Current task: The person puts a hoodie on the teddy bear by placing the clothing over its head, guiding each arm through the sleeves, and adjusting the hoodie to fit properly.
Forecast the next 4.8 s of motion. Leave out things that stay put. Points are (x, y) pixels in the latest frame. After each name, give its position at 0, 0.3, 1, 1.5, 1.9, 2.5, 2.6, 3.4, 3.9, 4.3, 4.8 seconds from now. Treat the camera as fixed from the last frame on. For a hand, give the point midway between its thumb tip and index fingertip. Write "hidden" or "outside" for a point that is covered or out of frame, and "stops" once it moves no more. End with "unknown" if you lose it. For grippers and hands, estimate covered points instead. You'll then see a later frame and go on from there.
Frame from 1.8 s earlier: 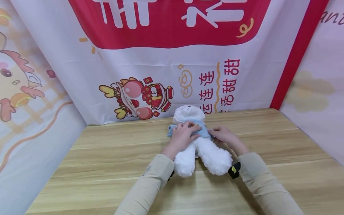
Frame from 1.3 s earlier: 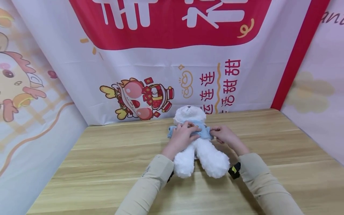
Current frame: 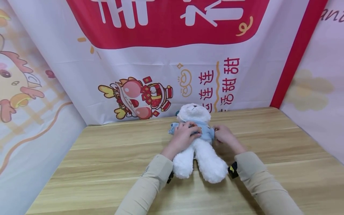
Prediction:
light blue hoodie: (202, 131) (202, 132) (202, 130) (202, 130) (201, 130) (201, 129) (201, 129) (200, 130) (196, 128) stops
left hand: (199, 135) (198, 136) (198, 132) (198, 132) (198, 134) (198, 132) (198, 132) (195, 133) (190, 131) (190, 131) (189, 128)
right hand: (213, 135) (213, 131) (210, 135) (211, 132) (212, 127) (207, 127) (207, 127) (213, 125) (206, 126) (209, 127) (204, 120)

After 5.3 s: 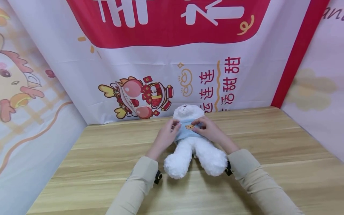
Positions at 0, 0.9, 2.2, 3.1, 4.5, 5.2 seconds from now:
left hand: (178, 123) (168, 132) (174, 128) (173, 128) (171, 128) (174, 130)
right hand: (190, 126) (191, 132) (188, 133) (192, 132) (188, 133) (185, 132)

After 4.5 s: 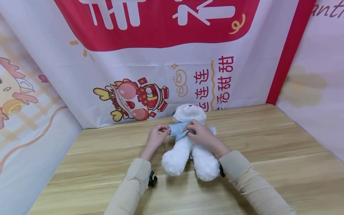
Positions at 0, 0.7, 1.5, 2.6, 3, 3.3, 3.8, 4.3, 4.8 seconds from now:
white teddy bear: (190, 143) (188, 142) (188, 143) (188, 143) (186, 142) (185, 142) stops
left hand: (167, 129) (170, 130) (159, 128) (160, 127) (166, 125) (165, 128) (164, 129) (165, 133) (163, 129)
right hand: (183, 133) (181, 132) (179, 134) (181, 137) (181, 133) (182, 132) (190, 134) (201, 121) (200, 125)

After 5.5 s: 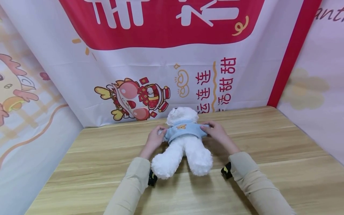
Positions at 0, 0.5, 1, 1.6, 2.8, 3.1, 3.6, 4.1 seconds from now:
left hand: (164, 130) (168, 130) (169, 142) (170, 143) (168, 130) (166, 133) stops
right hand: (199, 126) (194, 125) (192, 134) (192, 135) (196, 128) (195, 126) (197, 128) (199, 129)

